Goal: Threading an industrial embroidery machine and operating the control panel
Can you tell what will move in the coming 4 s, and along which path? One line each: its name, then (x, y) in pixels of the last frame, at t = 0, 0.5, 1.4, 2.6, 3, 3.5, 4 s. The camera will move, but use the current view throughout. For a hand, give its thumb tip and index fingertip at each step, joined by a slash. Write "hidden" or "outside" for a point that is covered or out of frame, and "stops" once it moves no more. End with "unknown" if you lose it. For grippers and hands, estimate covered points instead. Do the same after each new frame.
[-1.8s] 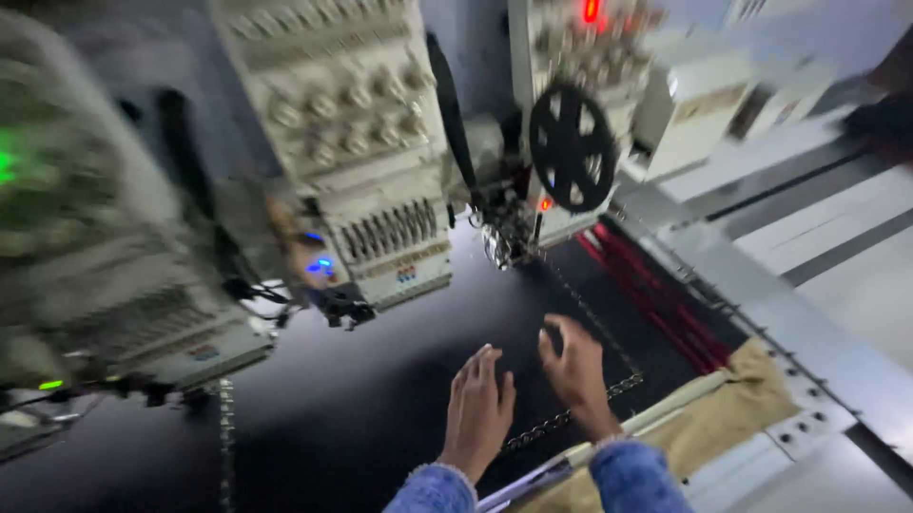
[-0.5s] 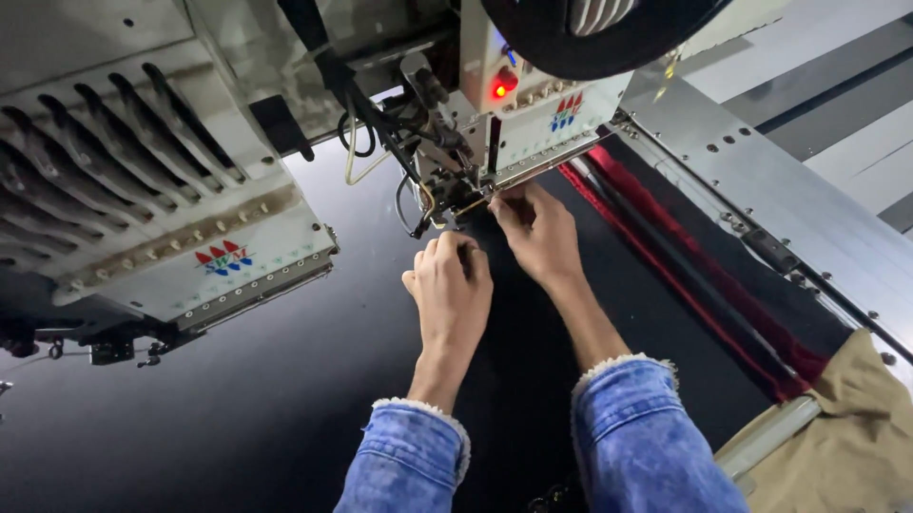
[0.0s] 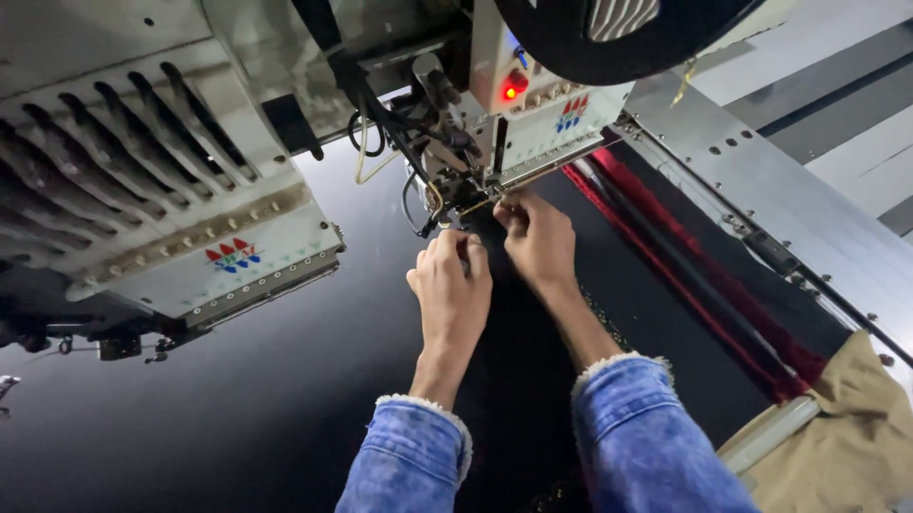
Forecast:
thin dark embroidery thread: (485, 218) (481, 282) (483, 228) (488, 264) (487, 276) (484, 255) (493, 239)
left hand: (470, 241)/(471, 246) (482, 240)/(490, 232) (457, 252)/(470, 245) (464, 265)/(485, 256) (470, 273)/(483, 267) (454, 269)/(469, 269) (464, 256)/(476, 260)
right hand: (505, 214)/(505, 211) (494, 379)/(477, 387) (500, 227)/(496, 220) (515, 306)/(490, 316) (502, 287)/(487, 293) (497, 256)/(494, 253) (512, 224)/(503, 220)

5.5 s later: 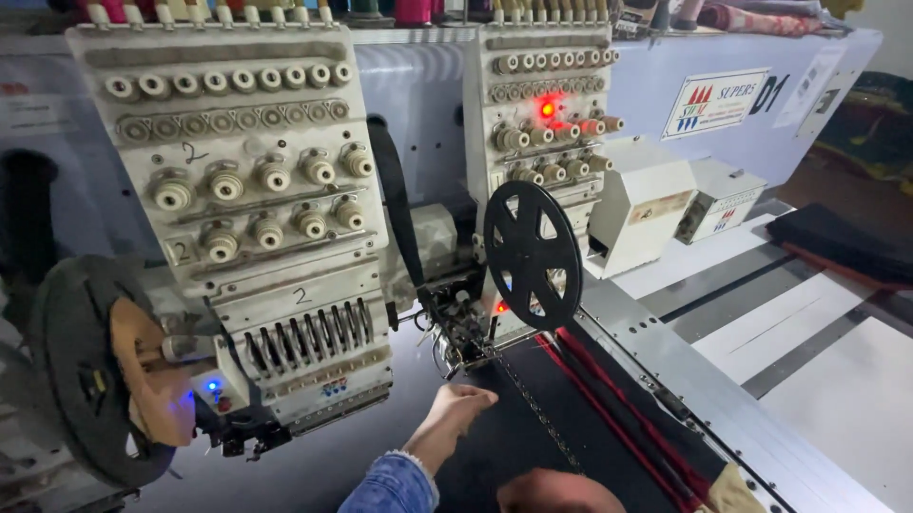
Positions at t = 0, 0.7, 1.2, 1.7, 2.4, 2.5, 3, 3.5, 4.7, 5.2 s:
thin dark embroidery thread: hidden hidden hidden hidden (511, 337) (513, 332) (497, 325) (497, 327) (497, 374) (507, 384)
left hand: (495, 396)/(493, 399) (507, 452)/(496, 448) unknown
right hand: (508, 495)/(512, 512) (578, 320)/(572, 327) (509, 113)/(514, 113) (587, 215)/(590, 244) (511, 335)/(512, 336) (511, 333)/(509, 333) (493, 325)/(495, 326) (498, 329)/(502, 326) (500, 375)/(501, 378) (513, 388)/(511, 389)

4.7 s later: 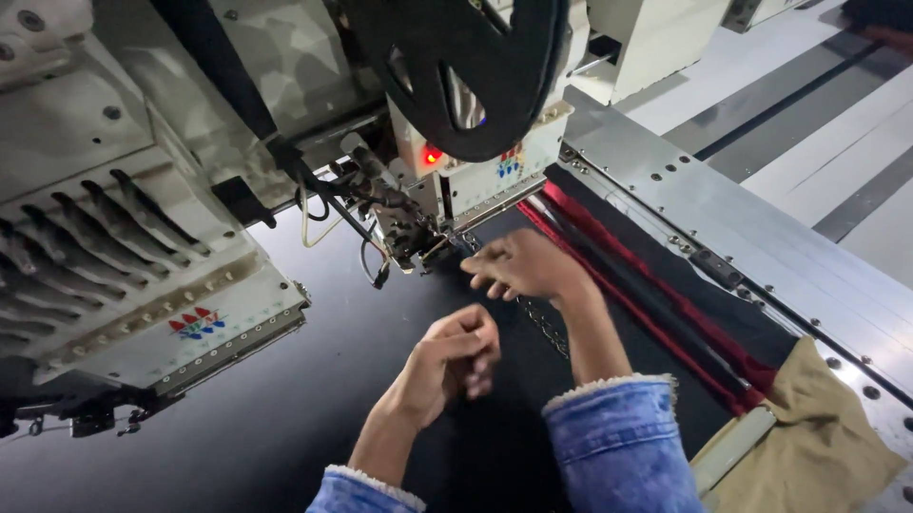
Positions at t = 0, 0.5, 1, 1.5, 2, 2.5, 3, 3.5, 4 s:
thin dark embroidery thread: (462, 265) (477, 277) (495, 293) (443, 278) (463, 271) (455, 264) (458, 270) (454, 271) (449, 249)
left hand: (492, 331)/(496, 344) (469, 299)/(472, 332) (473, 277)/(479, 277) (460, 306)/(461, 298) (453, 280)/(458, 272) (439, 254)/(472, 296) (453, 268)/(453, 273) (445, 271)/(448, 274) (417, 261)/(432, 281)
right hand: (463, 267)/(470, 270) (484, 282)/(484, 283) (533, 329)/(523, 334) (469, 322)/(431, 262) (474, 265)/(469, 265) (466, 264)/(458, 262) (471, 274)/(464, 267) (464, 276)/(458, 268) (461, 247)/(467, 240)

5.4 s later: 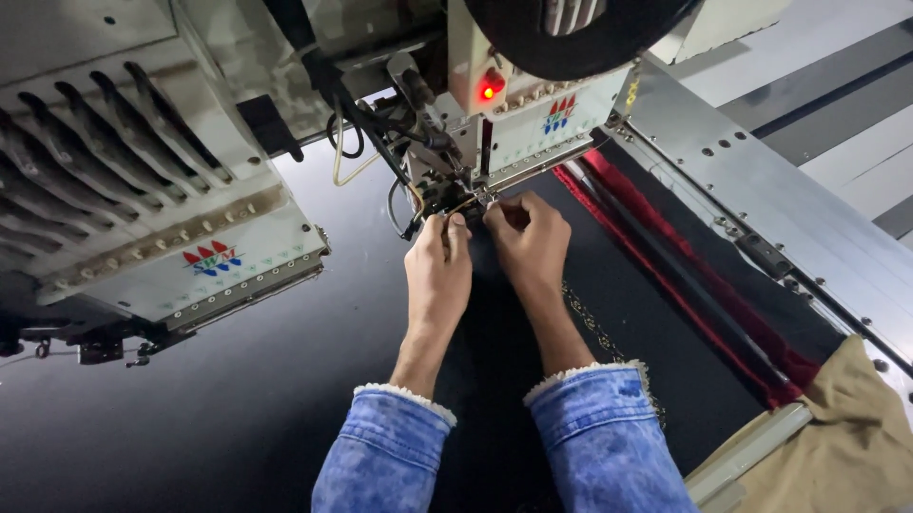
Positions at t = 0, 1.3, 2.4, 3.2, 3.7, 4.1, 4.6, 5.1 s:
left hand: (451, 219)/(462, 232) (480, 244)/(475, 210) (475, 218)/(476, 208) (476, 224)/(475, 220) (486, 264)/(498, 263) (446, 250)/(452, 238) (464, 220)/(465, 225) (467, 235)/(460, 234)
right hand: (490, 209)/(498, 210) (491, 213)/(495, 205) (493, 206)/(498, 198) (494, 204)/(494, 191) (501, 210)/(494, 205) (503, 212)/(493, 208) (496, 211)/(489, 196) (495, 212)/(486, 196)

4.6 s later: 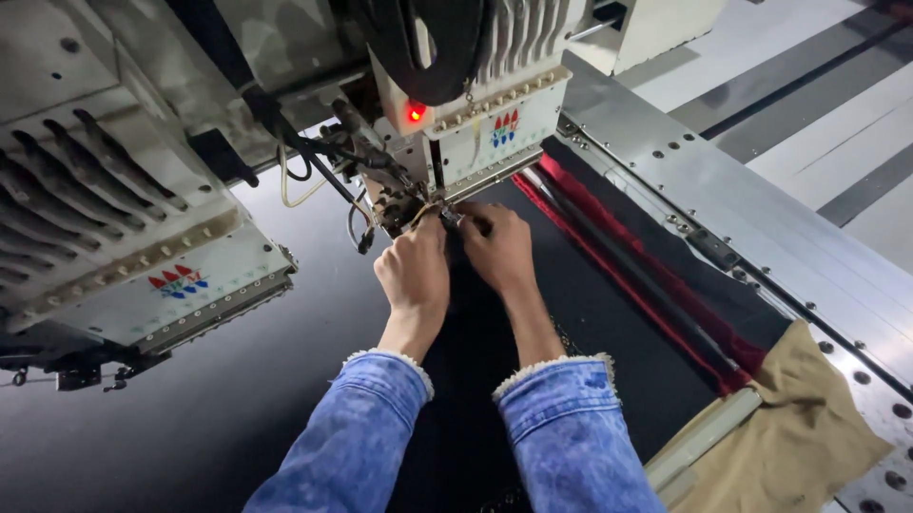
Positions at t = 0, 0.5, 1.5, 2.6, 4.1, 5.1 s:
thin dark embroidery thread: (448, 214) (452, 219) (452, 225) (457, 231) (467, 170) hidden
left hand: (433, 233)/(435, 238) (436, 247)/(430, 246) (450, 301)/(461, 305) (422, 315)/(428, 319) (470, 362)/(486, 368) (462, 491)/(414, 398)
right hand: (463, 222)/(456, 208) (461, 223)/(452, 208) (467, 220)/(450, 217) (463, 222)/(463, 217) (490, 163)/(480, 167) (512, 361)/(496, 330)

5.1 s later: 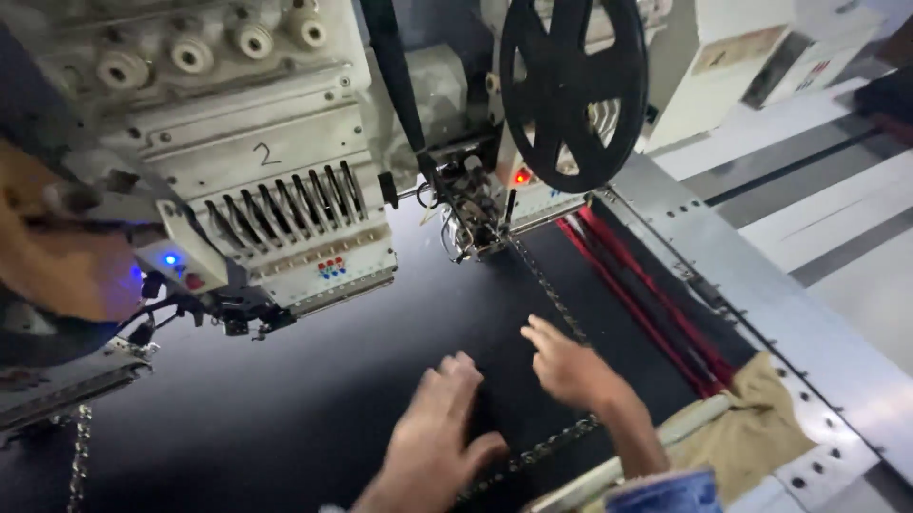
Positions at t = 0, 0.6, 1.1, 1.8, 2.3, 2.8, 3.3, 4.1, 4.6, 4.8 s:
left hand: (501, 442)/(472, 370) (460, 424)/(466, 419) outside unknown
right hand: (538, 358)/(525, 334) (512, 432)/(509, 369) outside unknown

